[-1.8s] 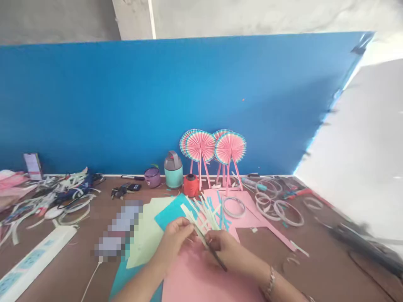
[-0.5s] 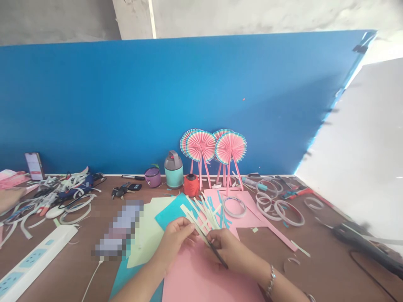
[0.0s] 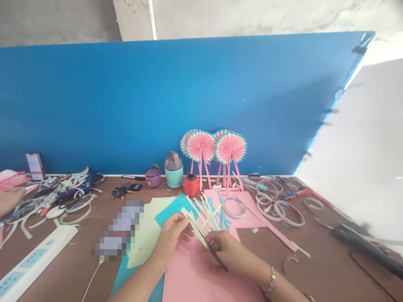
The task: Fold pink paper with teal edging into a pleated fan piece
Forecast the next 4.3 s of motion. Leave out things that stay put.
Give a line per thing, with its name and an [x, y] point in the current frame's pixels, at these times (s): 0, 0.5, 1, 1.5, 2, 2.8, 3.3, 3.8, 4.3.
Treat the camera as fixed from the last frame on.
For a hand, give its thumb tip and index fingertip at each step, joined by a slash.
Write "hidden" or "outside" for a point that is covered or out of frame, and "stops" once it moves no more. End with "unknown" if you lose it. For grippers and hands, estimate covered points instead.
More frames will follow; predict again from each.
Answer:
black-handled scissors: [211, 249] [210, 248] [209, 248] [210, 248] [212, 247] [224, 221] [215, 220] stops
pale green paper strip: [194, 226] [196, 231] [197, 232] [197, 232] [197, 231] [184, 217] [196, 227] hidden hidden
left hand: [191, 217]/[188, 226] [194, 222]/[190, 230] [197, 224]/[192, 232] [197, 224]/[191, 232] [195, 223]/[190, 231] [184, 213]/[180, 218] [192, 221]/[190, 208] [193, 241]/[194, 220] [195, 253]/[194, 232]
right hand: [208, 259]/[210, 256] [207, 258]/[208, 254] [205, 258]/[206, 253] [205, 256]/[208, 253] [208, 253]/[208, 249] [222, 225]/[222, 225] [223, 235]/[214, 214] [225, 231]/[218, 221] [224, 232]/[216, 216]

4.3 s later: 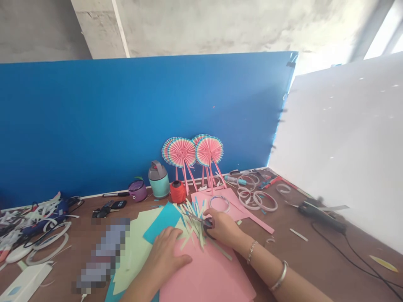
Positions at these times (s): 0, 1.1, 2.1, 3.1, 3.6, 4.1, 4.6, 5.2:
black-handled scissors: [201, 221] [208, 213] stops
small teal paper piece: [161, 222] [161, 222] [161, 222] [170, 220] [159, 212] [162, 212] [156, 216] [155, 229]
left hand: [187, 258]/[184, 237] [173, 254]/[184, 242] outside/[218, 267] [177, 235]/[183, 216] [162, 225]/[167, 217] [162, 230]/[169, 218] [154, 218]/[156, 217] [149, 217]/[151, 218]
right hand: [213, 231]/[204, 217] [202, 241]/[190, 226] [223, 203]/[218, 202] [234, 204]/[232, 195] [233, 204]/[231, 196] [233, 205]/[229, 198] stops

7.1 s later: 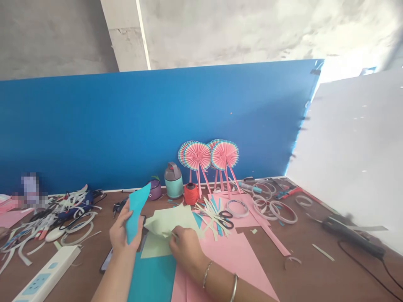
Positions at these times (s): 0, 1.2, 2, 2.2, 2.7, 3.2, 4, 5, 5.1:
pale green paper sheets: [166, 228] [175, 229] [174, 225] stops
right hand: [177, 239]/[173, 243] [229, 202]/[223, 203] [250, 203]/[249, 202] [224, 227]/[229, 206] [228, 210]/[229, 198] [221, 216]/[221, 219] [218, 224]/[221, 211] [220, 232]/[213, 213] [223, 223]/[218, 207]

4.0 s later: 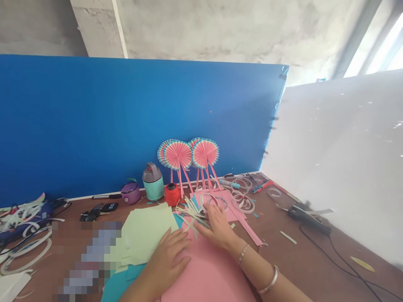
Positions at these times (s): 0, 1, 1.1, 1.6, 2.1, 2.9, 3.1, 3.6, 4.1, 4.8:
white tape roll: hidden [193, 223] [195, 225] [202, 223] [205, 221] [186, 238] [182, 230] [190, 229] [196, 226] [189, 238]
left hand: [188, 259]/[193, 242] [155, 222]/[158, 225] [151, 221]/[150, 216] [157, 222]/[153, 216] [152, 222]/[149, 209] [173, 240]/[182, 231] [171, 234]/[177, 227] [176, 244]/[181, 222] [182, 248]/[189, 230] [182, 241]/[188, 234]
right hand: [199, 223]/[201, 209] [200, 232]/[192, 212] [202, 222]/[197, 206] [206, 213]/[201, 211] [204, 216]/[203, 221] [196, 225]/[187, 220] [196, 235]/[188, 223] [191, 240]/[192, 246] [193, 240]/[202, 247] [195, 236]/[189, 235]

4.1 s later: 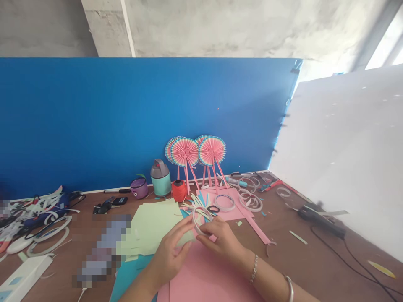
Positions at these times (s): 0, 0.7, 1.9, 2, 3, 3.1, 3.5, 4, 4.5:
white tape roll: [203, 221] [196, 233] [196, 222] [196, 222] [223, 207] [225, 207] hidden hidden hidden
white tape strip: hidden hidden hidden hidden [196, 222] [199, 224] [202, 235] [202, 240] [200, 237]
left hand: [189, 242]/[197, 226] [190, 235]/[195, 229] [185, 229]/[187, 219] [183, 227]/[185, 223] [173, 222]/[171, 229] [173, 225]/[171, 231] [174, 238]/[173, 242] [171, 245]/[165, 236] [171, 242]/[168, 235]
right hand: [200, 235]/[209, 242] [202, 231]/[196, 229] [200, 236]/[190, 236] [200, 236]/[189, 236] [227, 217]/[232, 232] [230, 220]/[234, 234] [237, 228]/[238, 239] [242, 235]/[248, 242] [237, 226]/[234, 237]

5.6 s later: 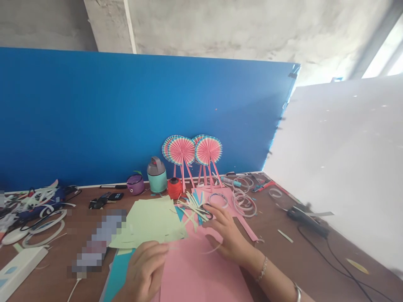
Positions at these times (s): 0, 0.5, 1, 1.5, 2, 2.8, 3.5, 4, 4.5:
white tape strip: [198, 252] [191, 231] [192, 237] stops
left hand: [157, 256]/[165, 257] [163, 234]/[163, 231] [163, 242]/[165, 230] [161, 246]/[167, 232] [161, 243]/[168, 231] [162, 245]/[168, 232] [162, 245]/[167, 232] [162, 246]/[169, 237] [162, 246]/[168, 241]
right hand: [212, 236]/[202, 228] [220, 223]/[219, 230] [222, 229]/[214, 218] [225, 233]/[217, 225] [225, 234]/[218, 227] [224, 234]/[218, 227] [225, 235]/[218, 228] [227, 236]/[217, 228] [226, 239]/[218, 228]

